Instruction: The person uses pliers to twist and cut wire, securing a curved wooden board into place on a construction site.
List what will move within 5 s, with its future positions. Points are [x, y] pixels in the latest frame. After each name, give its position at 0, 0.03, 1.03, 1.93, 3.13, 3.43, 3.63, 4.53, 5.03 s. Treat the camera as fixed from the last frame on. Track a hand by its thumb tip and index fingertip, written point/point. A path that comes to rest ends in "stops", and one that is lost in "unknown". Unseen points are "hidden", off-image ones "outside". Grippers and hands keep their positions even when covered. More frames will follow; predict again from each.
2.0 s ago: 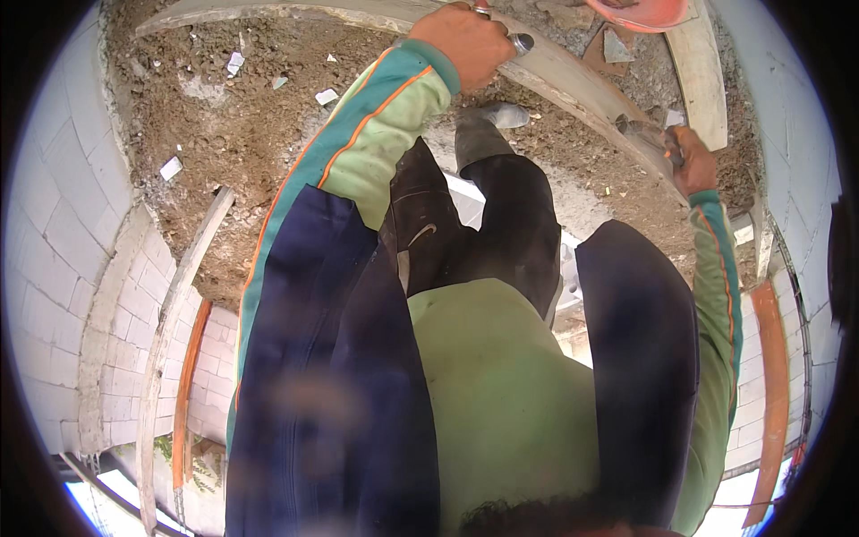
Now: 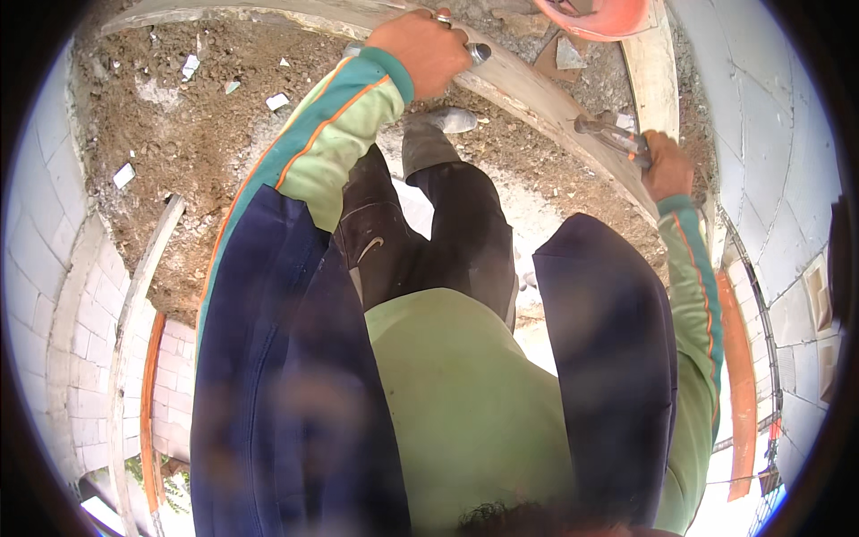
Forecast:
long wooden board: [507, 81] [511, 79] [486, 79] [488, 82] [493, 78] [496, 78] [497, 82] [494, 76] [489, 77]
pliers with orange and black handles: [617, 137] [624, 140] [593, 103] [577, 104] [597, 101] [590, 96] [594, 100] [593, 92] [599, 111]
left hand: [439, 73]/[444, 60] [442, 72]/[447, 60] [418, 82]/[424, 73] [438, 80]/[430, 73] [437, 75]/[449, 65] [445, 75]/[439, 64] [441, 72]/[436, 63] [443, 68]/[437, 59] [434, 66]/[434, 56]
right hand: [651, 147]/[651, 136] [649, 160]/[653, 148] [652, 85]/[608, 54] [614, 87]/[584, 65] [640, 83]/[607, 60] [627, 76]/[604, 59] [621, 77]/[610, 64] [628, 72]/[605, 56] [636, 96]/[622, 79]

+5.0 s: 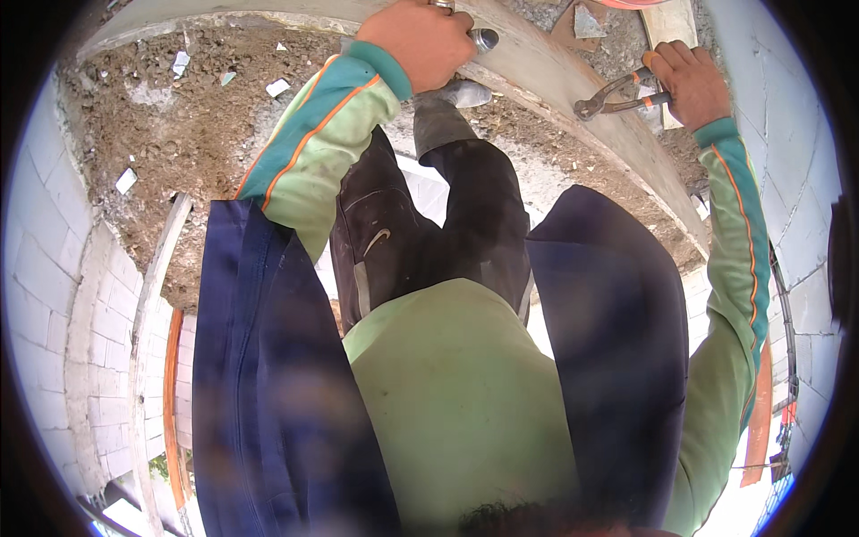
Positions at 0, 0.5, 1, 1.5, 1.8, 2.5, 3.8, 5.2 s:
long wooden board: [513, 56] [476, 44] [523, 18] [565, 13] [518, 9] [527, 57] [606, 87] [580, 41]
pliers with orange and black handles: [628, 94] [682, 81] [695, 46] [677, 114] [643, 23] [542, 66] [636, 100] [606, 165]
left hand: [450, 45]/[449, 33] [444, 60]/[445, 54] [489, 18]/[498, 14] outside outside unknown
right hand: [668, 80]/[653, 61] [668, 104]/[674, 100] [705, 83]/[710, 72] [640, 121]/[657, 112] [618, 41]/[643, 41] [551, 82]/[575, 71] [618, 147]/[642, 142] [574, 178]/[605, 167]

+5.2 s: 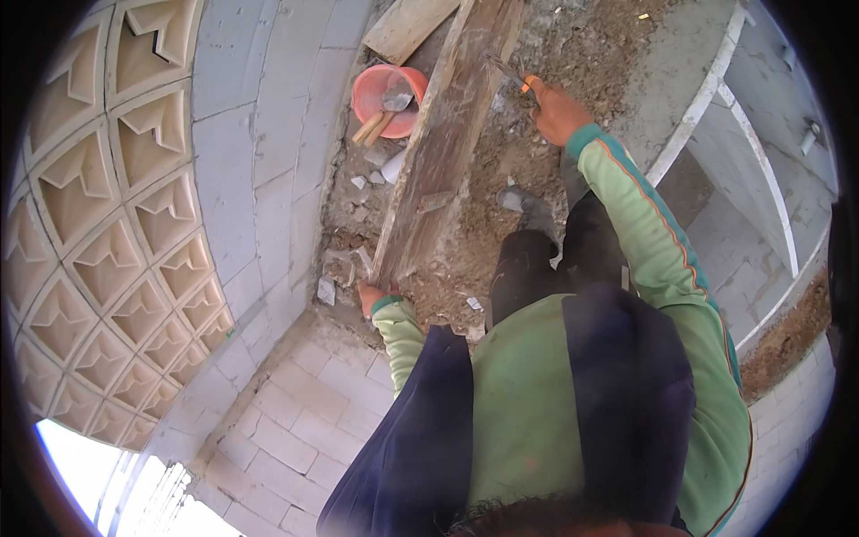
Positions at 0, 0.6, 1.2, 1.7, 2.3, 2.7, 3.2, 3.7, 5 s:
long wooden board: [463, 87] [455, 97] [468, 97] [463, 99] [461, 105] [460, 103] [466, 109] [477, 105] [464, 108]
pliers with orange and black handles: [517, 81] [490, 143] [495, 128] [490, 135] [472, 156] [494, 145] [493, 137] [465, 185] [485, 142]
left hand: [359, 276]/[365, 280] [384, 279]/[370, 278] [370, 281]/[372, 280] [399, 286]/[371, 285] [396, 284]/[370, 284] [371, 278]/[368, 282] [375, 283]/[376, 283] [406, 287]/[380, 286] [377, 286]/[381, 286]
right hand: [536, 111]/[524, 76] [504, 170]/[496, 141] [521, 145]/[498, 118] [506, 160]/[495, 128] [465, 180]/[472, 161] [498, 156]/[489, 146] [509, 144]/[492, 146] [459, 199]/[449, 194] [498, 164]/[494, 137]

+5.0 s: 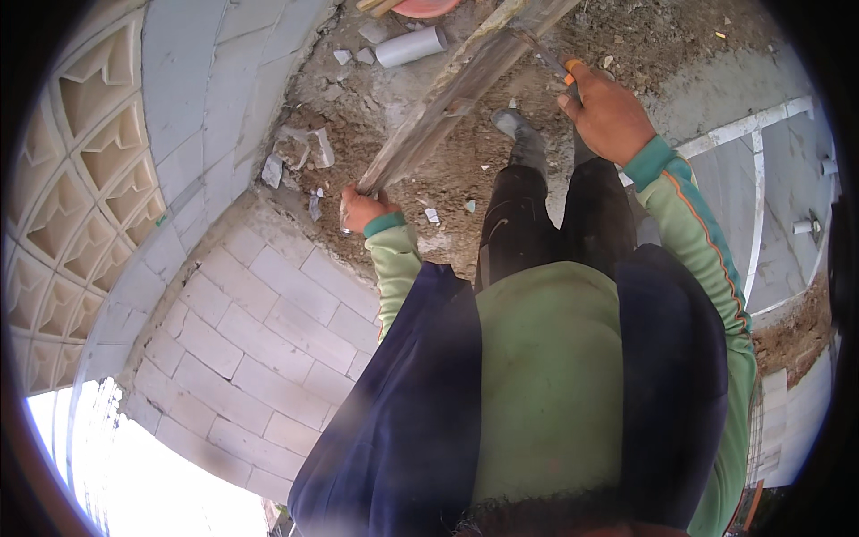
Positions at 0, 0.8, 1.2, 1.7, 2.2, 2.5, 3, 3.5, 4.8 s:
long wooden board: [526, 19] [532, 25] [538, 21] [533, 25] [537, 19] [546, 1] outside [551, 7] outside
pliers with orange and black handles: [561, 67] [566, 76] [568, 72] [564, 71] [586, 40] [620, 71] [622, 60] [625, 70] [581, 121]
left hand: [350, 183]/[354, 183] [351, 187]/[354, 186] [356, 188]/[356, 188] [355, 187]/[356, 185] [358, 170]/[360, 175] [355, 169]/[357, 176] [358, 171]/[362, 173] [360, 176]/[360, 182] [387, 188]/[372, 181]
right hand: [567, 98]/[571, 67] [566, 100]/[576, 74] [569, 98]/[580, 68] [573, 92]/[581, 73] [589, 54]/[583, 30] [610, 84]/[612, 68] [597, 94]/[596, 62] [587, 97]/[596, 63] [567, 131]/[577, 111]

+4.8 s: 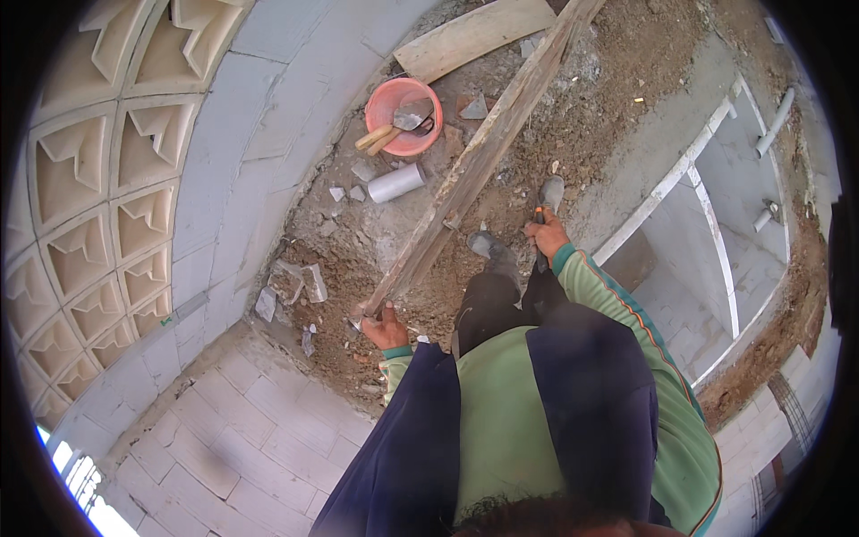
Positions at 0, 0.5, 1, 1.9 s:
long wooden board: [503, 121] [515, 95] [505, 114] [544, 147]
pliers with orange and black handles: [540, 217] [547, 227] [539, 238] [599, 142]
left hand: [392, 302]/[377, 297] [371, 290]/[361, 284] [364, 283]/[355, 277] [441, 341]/[430, 330]
right hand: [531, 228]/[535, 210] [536, 235]/[544, 217] [527, 232]/[534, 220] [582, 130]/[586, 141]

